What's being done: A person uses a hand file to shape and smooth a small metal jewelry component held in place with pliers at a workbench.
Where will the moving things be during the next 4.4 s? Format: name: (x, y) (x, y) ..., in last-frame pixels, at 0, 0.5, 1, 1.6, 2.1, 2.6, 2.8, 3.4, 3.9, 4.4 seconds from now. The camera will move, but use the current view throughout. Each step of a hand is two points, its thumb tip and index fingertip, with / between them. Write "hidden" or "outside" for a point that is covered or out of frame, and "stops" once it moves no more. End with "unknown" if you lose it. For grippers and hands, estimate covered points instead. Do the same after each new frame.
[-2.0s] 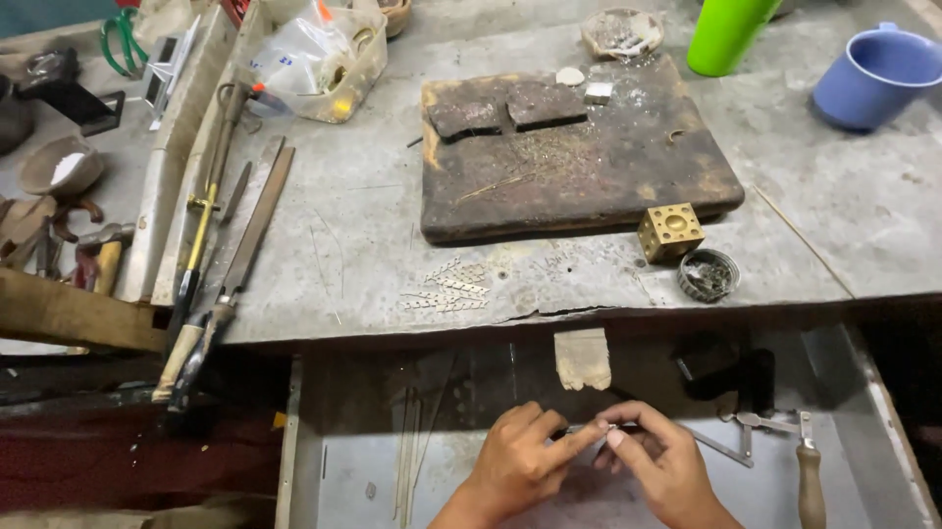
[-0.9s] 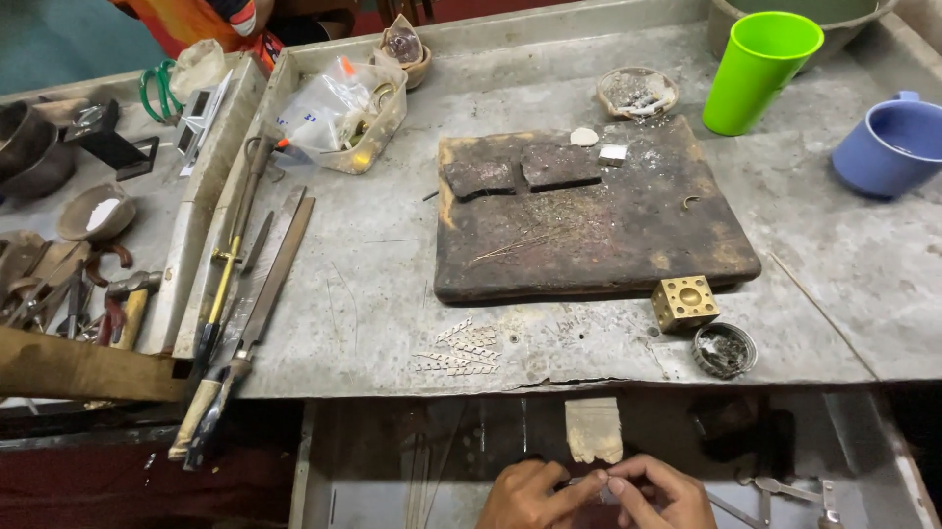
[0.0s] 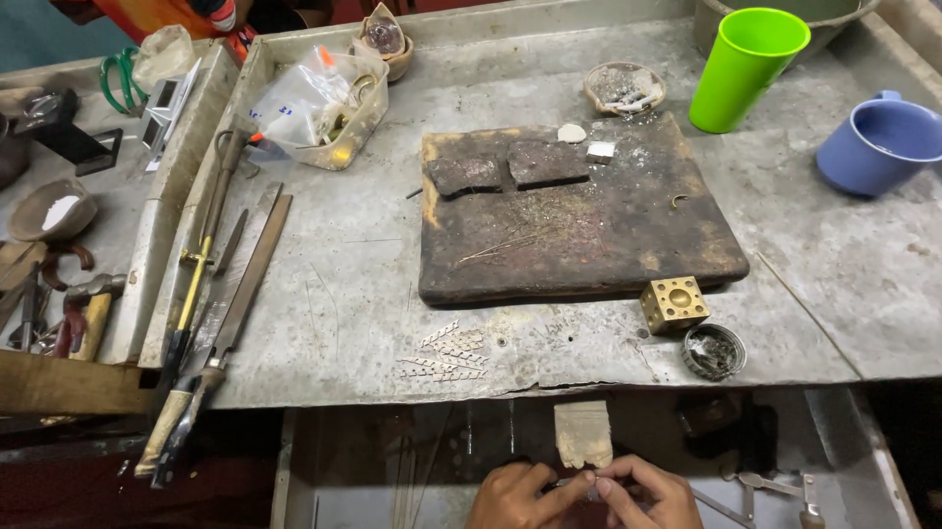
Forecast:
flat steel hand file: (711, 503) (711, 503) (711, 503) (711, 503) (711, 503) (665, 469) (665, 469) (666, 470) (642, 516) (595, 452)
red-handled pliers: (564, 480) (561, 481) (562, 483) (574, 506) (575, 513) (561, 517) (557, 517) (548, 521) (555, 483) (553, 474)
small metal jewelry piece: (593, 473) (592, 474) (594, 472) (605, 477) (608, 490) (596, 487) (595, 485) (592, 481) hidden hidden
left hand: (576, 493)/(591, 476) (569, 494)/(591, 475) (562, 495)/(591, 477) (583, 512)/(591, 475) (585, 528)/(597, 485) (575, 525)/(583, 482) (574, 523)/(580, 481) (567, 504)/(575, 487) (546, 486)/(593, 465) (572, 471)/(590, 462)
right hand: (599, 480)/(597, 485) (599, 480)/(596, 483) (604, 480)/(600, 473) (618, 471)/(615, 471) (659, 450)/(645, 482) (718, 516)/(715, 505) (705, 521)/(707, 489) (698, 527)/(694, 501) outside (650, 505)/(641, 487)

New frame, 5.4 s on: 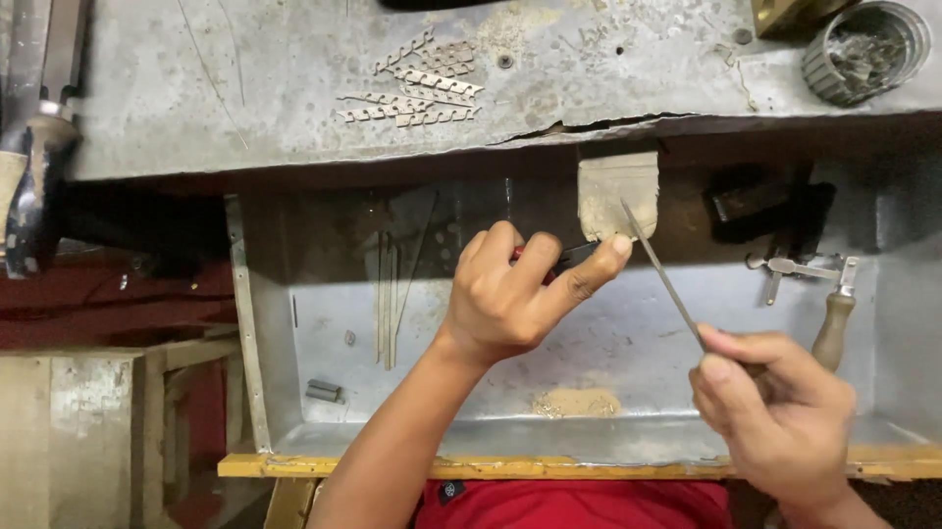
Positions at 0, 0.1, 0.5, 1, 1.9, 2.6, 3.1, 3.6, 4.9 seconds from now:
flat steel hand file: (668, 285) (640, 240) (781, 185) (769, 179) (763, 184) (699, 219) (658, 269) (673, 298) (662, 258)
red-handled pliers: (570, 257) (569, 258) (606, 308) (590, 325) (584, 330) (571, 270) (572, 259) (568, 266) (568, 271)
small metal jewelry piece: hidden hidden (656, 271) (653, 283) (647, 283) (631, 240) hidden hidden hidden
left hand: (589, 251)/(626, 239) (582, 249)/(622, 240) (617, 309)/(633, 275) (603, 326)/(636, 284) (583, 329)/(630, 279) (573, 272)/(617, 252) (569, 254)/(625, 242) (564, 268)/(616, 234) (544, 268)/(615, 230)
right hand: (710, 369)/(705, 332) (696, 316)/(695, 289) (670, 289)/(667, 267) (663, 284)/(663, 276) (655, 283)/(658, 276) (709, 325)/(717, 280) (694, 348)/(703, 323) (711, 375)/(708, 328) (700, 328)/(714, 303)

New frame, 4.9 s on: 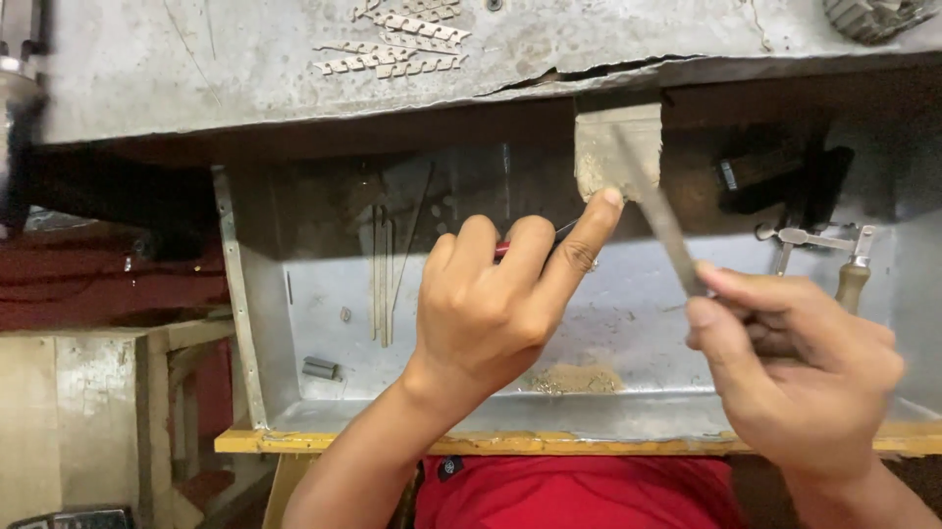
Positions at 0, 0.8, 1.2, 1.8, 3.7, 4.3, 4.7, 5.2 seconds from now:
flat steel hand file: (662, 223) (671, 254) (661, 225) (686, 230) hidden (725, 225) stops
red-handled pliers: (559, 234) (565, 231) (570, 228) (567, 233) (626, 421) (567, 527) (578, 521) (587, 488)
left hand: (534, 231)/(609, 188) (599, 208)/(622, 187) (547, 219)/(625, 183) (539, 226)/(619, 187) (632, 427)/(703, 454) outside/(567, 522) outside (636, 495)/(640, 523)
right hand: (701, 296)/(716, 270) (703, 333)/(715, 299) (697, 303)/(713, 273) (729, 310)/(743, 279) unknown

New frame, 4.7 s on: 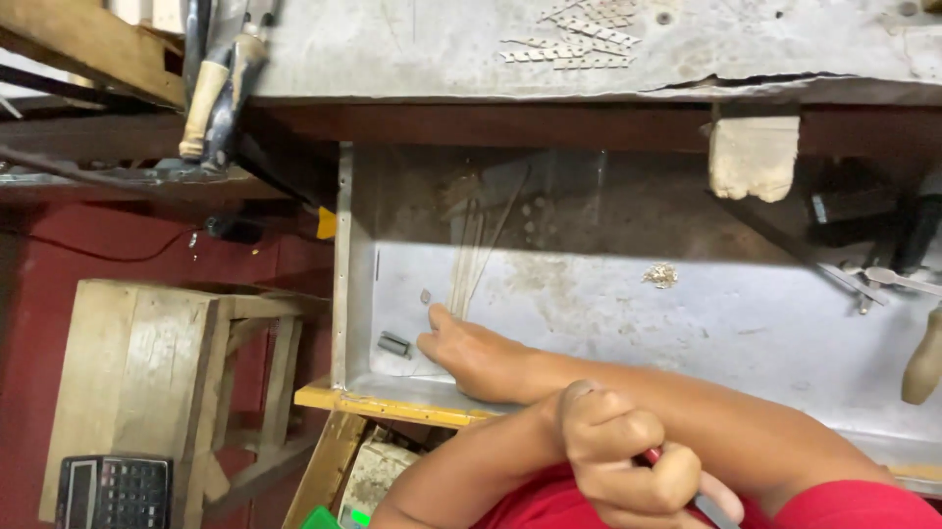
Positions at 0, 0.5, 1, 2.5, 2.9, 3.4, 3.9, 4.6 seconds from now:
flat steel hand file: (795, 253) (795, 253) (795, 253) (789, 248) (833, 248) (773, 256) (779, 231) (790, 260)
red-handled pliers: (684, 485) (679, 469) (631, 396) (658, 320) (690, 254) (695, 224) (708, 221) (707, 223)
small metal jewelry piece: hidden hidden (670, 424) (709, 319) (772, 224) hidden hidden hidden
left hand: (721, 494)/(664, 506) (730, 480)/(735, 504) (656, 391)/(655, 404) (667, 322)/(704, 310) (700, 257)/(754, 221) (672, 220)/(751, 185) (691, 211)/(755, 183) (676, 216)/(752, 184)
right hand: (456, 360)/(438, 361) (540, 260)/(541, 263) outside (816, 283)/(824, 257) (833, 297)/(827, 298) (790, 329)/(810, 281) (804, 300)/(824, 255) (824, 330)/(836, 279)

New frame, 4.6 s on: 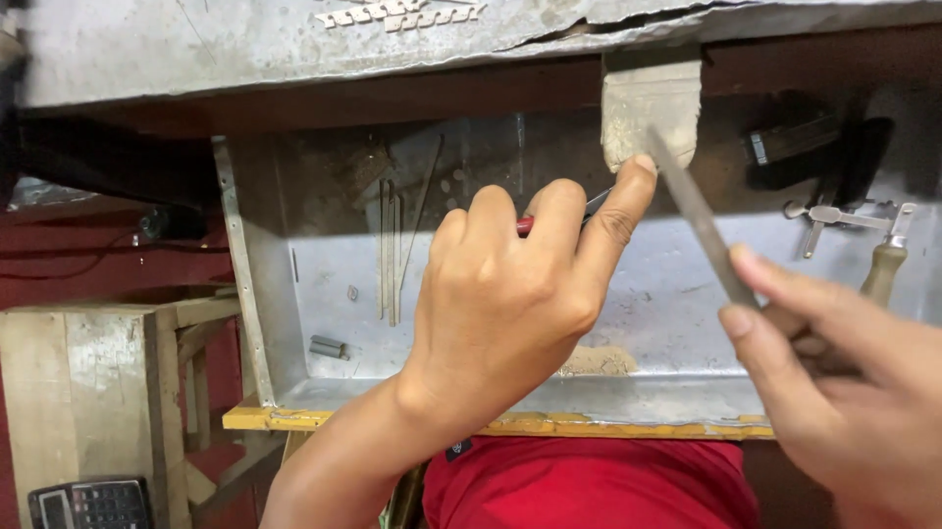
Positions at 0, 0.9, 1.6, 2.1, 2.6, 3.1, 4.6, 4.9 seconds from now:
flat steel hand file: (704, 228) (712, 186) (679, 189) (675, 181) (683, 163) (695, 177) (938, 136) (746, 221)
red-handled pliers: (586, 210) (586, 209) (589, 206) (592, 206) (590, 208) (588, 211) (490, 246) (584, 297)
small metal jewelry piece: hidden hidden hidden hidden hidden hidden (535, 181) (653, 272)
left hand: (548, 206)/(634, 156) (567, 202)/(640, 156) (568, 196)/(643, 151) (582, 195)/(645, 150) (573, 195)/(645, 148) (571, 200)/(644, 151) (517, 235)/(510, 190) (595, 289)/(631, 273)
right hand: (741, 306)/(753, 246) (737, 270)/(760, 219) (713, 262)/(728, 227) (720, 256)/(737, 215) (718, 254)/(738, 207) (725, 257)/(745, 214) (871, 232)/(896, 208) (664, 278)/(673, 253)

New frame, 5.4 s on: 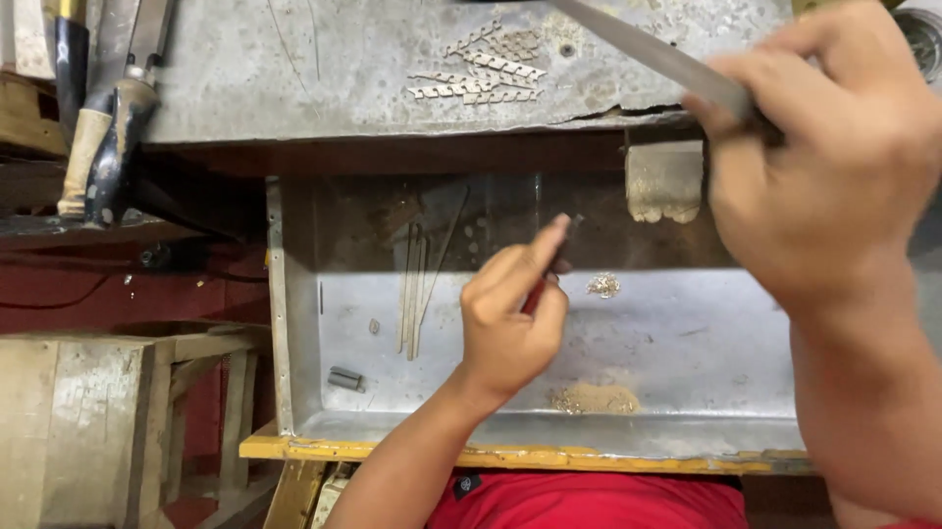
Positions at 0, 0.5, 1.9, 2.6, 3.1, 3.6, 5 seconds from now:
flat steel hand file: (670, 63) (617, 324) (810, 221) (790, 243) (796, 226) (780, 233) (705, 230)
red-handled pliers: (539, 287) (476, 246) (652, 290) (628, 306) (634, 299) (615, 313) (616, 245)
left hand: (539, 276)/(564, 223) (489, 249)/(474, 196) (613, 297)/(663, 273) (603, 312)/(652, 267) (597, 305)/(657, 266) (597, 317)/(649, 277) (626, 248)/(666, 227)
right hand: (703, 69)/(702, 82) (625, 309)/(624, 299) (693, 273)/(688, 281) (665, 276)/(674, 270) (679, 274)/(674, 275) (672, 283)/(660, 275) (736, 296)/(731, 274)

